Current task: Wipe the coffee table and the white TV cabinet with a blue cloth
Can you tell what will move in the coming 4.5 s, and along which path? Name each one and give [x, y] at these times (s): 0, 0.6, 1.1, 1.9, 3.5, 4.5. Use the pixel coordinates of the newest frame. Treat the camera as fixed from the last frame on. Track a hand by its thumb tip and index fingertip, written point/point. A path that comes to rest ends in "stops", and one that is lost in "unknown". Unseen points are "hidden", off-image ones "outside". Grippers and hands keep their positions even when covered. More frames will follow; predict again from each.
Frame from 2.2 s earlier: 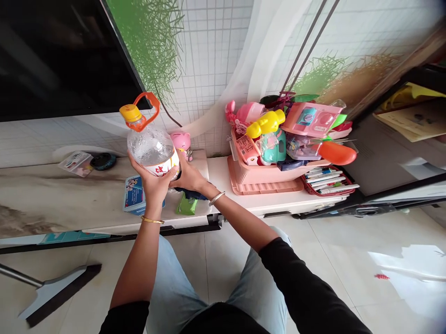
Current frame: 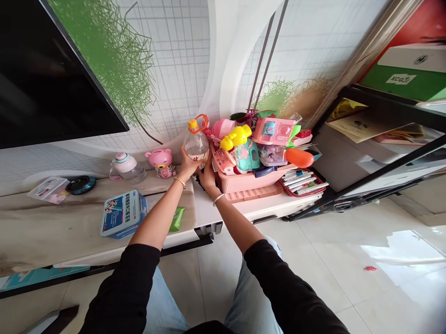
dark blue cloth: [200, 171] [215, 209] [234, 213] [258, 219] hidden [256, 213]
left hand: [206, 160]/[188, 142] [206, 179]/[192, 164] [224, 206]/[218, 198] [223, 208]/[218, 200] [236, 204]/[220, 184] [222, 215]/[217, 202]
right hand: [197, 166]/[208, 152] [217, 201]/[219, 202] unknown

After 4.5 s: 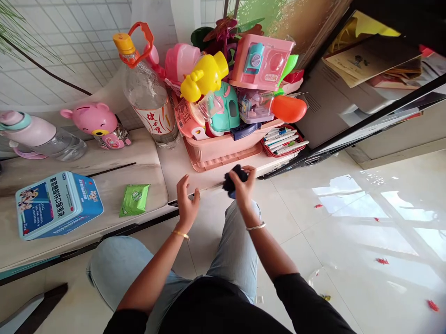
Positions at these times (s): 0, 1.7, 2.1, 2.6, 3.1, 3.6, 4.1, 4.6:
dark blue cloth: [233, 180] [237, 169] [193, 187] [229, 174] [238, 168] [202, 183] [188, 169] [189, 186]
left hand: [196, 187]/[189, 174] [244, 188]/[239, 170] [201, 207]/[190, 188] [239, 194]/[235, 175] [245, 188]/[239, 167] [204, 197]/[191, 179] [194, 169]/[184, 159] [200, 202]/[191, 185]
right hand: [232, 171]/[240, 168] [228, 179]/[226, 169] [180, 202]/[176, 194] [223, 187]/[220, 180] [230, 178]/[226, 170] [188, 180]/[185, 177] [183, 171]/[170, 157] [180, 201]/[172, 196]

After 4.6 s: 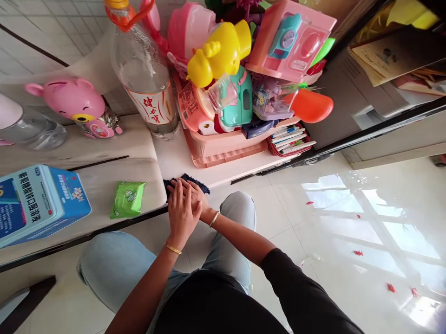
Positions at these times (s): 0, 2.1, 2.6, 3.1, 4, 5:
dark blue cloth: [188, 184] [250, 182] [259, 170] [268, 157] [280, 154] [284, 153]
red basket of markers: [291, 140] hidden [306, 149] [278, 184] [244, 183] [223, 188]
right hand: [179, 199]/[170, 194] [247, 166]/[250, 154] unknown

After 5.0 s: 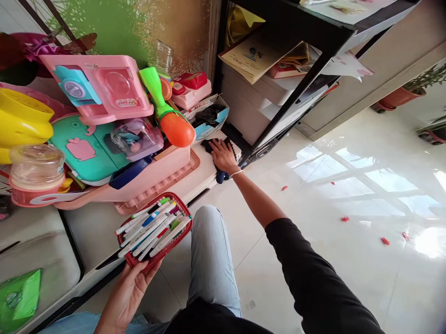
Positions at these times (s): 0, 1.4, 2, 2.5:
dark blue cloth: [220, 162] [222, 164] [215, 168] [210, 172]
red basket of markers: [154, 229] [182, 216] [179, 221] [179, 216]
left hand: [149, 259]/[143, 239] [174, 239]/[170, 223] [171, 249]/[167, 230] [172, 244]/[165, 224]

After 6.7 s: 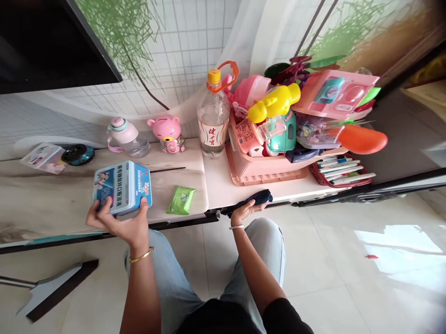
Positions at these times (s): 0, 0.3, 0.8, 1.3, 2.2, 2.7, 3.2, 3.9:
dark blue cloth: [254, 199] [253, 200] [257, 199] [258, 199] [258, 199] [266, 198] [281, 194] [282, 194]
blue and white tin box: [121, 188] [194, 187] [224, 175] [224, 170] stops
green wipes packet: [180, 199] [180, 199] [180, 199] [180, 199] [180, 199] [180, 199] [184, 193] [198, 157]
left hand: [146, 199]/[115, 197] [214, 207]/[184, 199] [242, 187]/[226, 182] [241, 178]/[226, 175] [239, 178]/[221, 172] [228, 212]/[225, 202] [190, 196]/[190, 186] [204, 161]/[207, 153]
right hand: [255, 201]/[267, 202] [255, 201]/[267, 201] [257, 202]/[267, 199] [257, 203]/[267, 199] [256, 202]/[267, 201] [266, 200]/[274, 194] [283, 198]/[293, 193] [283, 198]/[291, 193]

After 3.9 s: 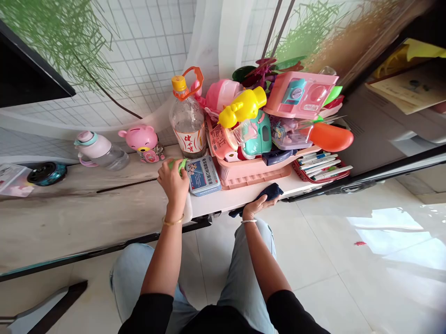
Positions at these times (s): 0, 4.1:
dark blue cloth: [268, 194] [238, 210]
green wipes packet: [178, 165] [198, 165]
left hand: [184, 168]/[186, 160] [246, 229]/[243, 208]
right hand: [268, 197]/[276, 192] [232, 216]/[234, 205]

